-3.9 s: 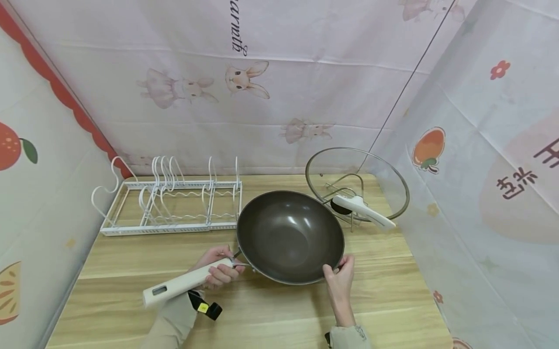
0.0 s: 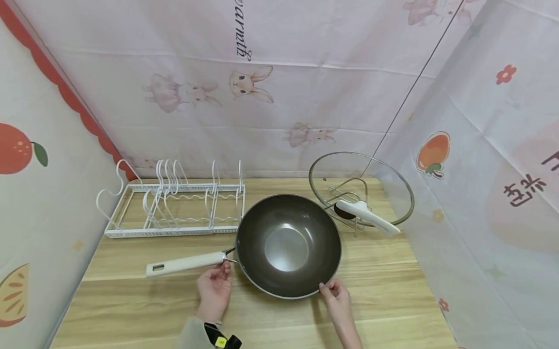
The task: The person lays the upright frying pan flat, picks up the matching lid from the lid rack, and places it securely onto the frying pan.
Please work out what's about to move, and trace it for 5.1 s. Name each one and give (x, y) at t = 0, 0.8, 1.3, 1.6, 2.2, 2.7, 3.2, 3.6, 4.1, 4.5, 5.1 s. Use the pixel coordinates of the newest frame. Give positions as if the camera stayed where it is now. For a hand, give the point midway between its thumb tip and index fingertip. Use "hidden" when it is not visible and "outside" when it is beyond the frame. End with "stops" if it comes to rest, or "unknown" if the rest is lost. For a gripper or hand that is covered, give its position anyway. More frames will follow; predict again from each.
left hand: (220, 265) (231, 258) (252, 236) (267, 217) (311, 204) (328, 205) (336, 206) stops
right hand: (318, 287) (342, 263) (365, 238) (373, 228) (374, 217) (366, 215) (363, 216) (362, 217) (360, 219) (360, 215) (361, 210)

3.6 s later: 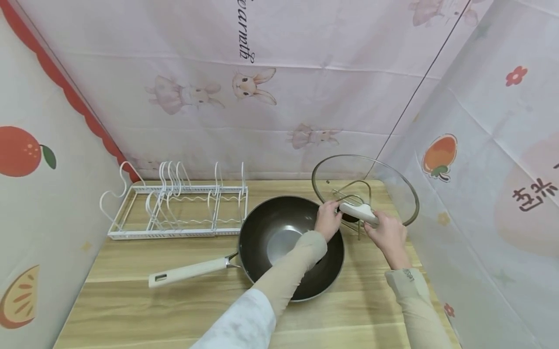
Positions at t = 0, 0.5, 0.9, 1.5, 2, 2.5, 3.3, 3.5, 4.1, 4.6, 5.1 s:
glass lid with white handle: (365, 193) (366, 192) (366, 193) (368, 185) (376, 174) (392, 169) (403, 178) (406, 179) (407, 187) (401, 192) (383, 201)
left hand: (338, 207) (338, 206) (339, 206) (339, 205) (339, 205) (338, 205) (338, 204) (338, 206) (329, 225) (309, 242) (280, 253)
right hand: (365, 219) (364, 221) (363, 218) (365, 213) (369, 208) (378, 211) (385, 226) (384, 229) (382, 239) (375, 246) (363, 253)

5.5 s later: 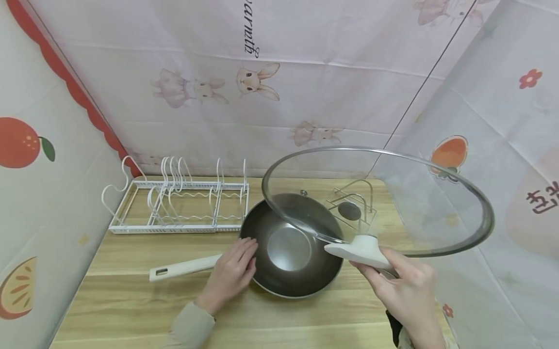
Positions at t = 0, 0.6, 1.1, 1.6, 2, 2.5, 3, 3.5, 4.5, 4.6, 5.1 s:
glass lid with white handle: (377, 204) (364, 203) (355, 201) (347, 198) (335, 197) (322, 203) (316, 208) (311, 213) (307, 223) (306, 224) (302, 232)
left hand: (252, 251) (224, 255) (218, 260) stops
right hand: (358, 257) (350, 261) (349, 262) (347, 265) (343, 255) (339, 252) (334, 250) (327, 248) (320, 246) (320, 246) (313, 248)

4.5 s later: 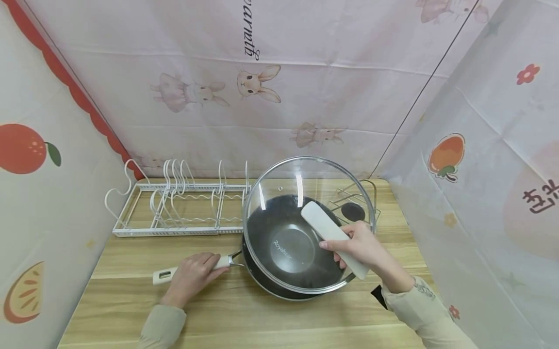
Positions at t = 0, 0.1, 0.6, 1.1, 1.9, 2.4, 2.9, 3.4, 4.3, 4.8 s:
glass lid with white handle: (309, 225) (308, 226) (304, 234) (302, 239) (299, 244) (298, 246) stops
right hand: (323, 247) (322, 248) (316, 249) (311, 252) (308, 254) stops

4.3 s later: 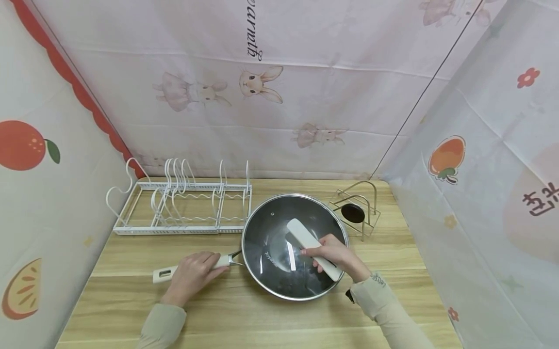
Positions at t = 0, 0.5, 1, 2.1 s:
left hand: (219, 263) (220, 264) (220, 263) (213, 250)
right hand: (303, 255) (305, 254) (315, 252) (357, 242)

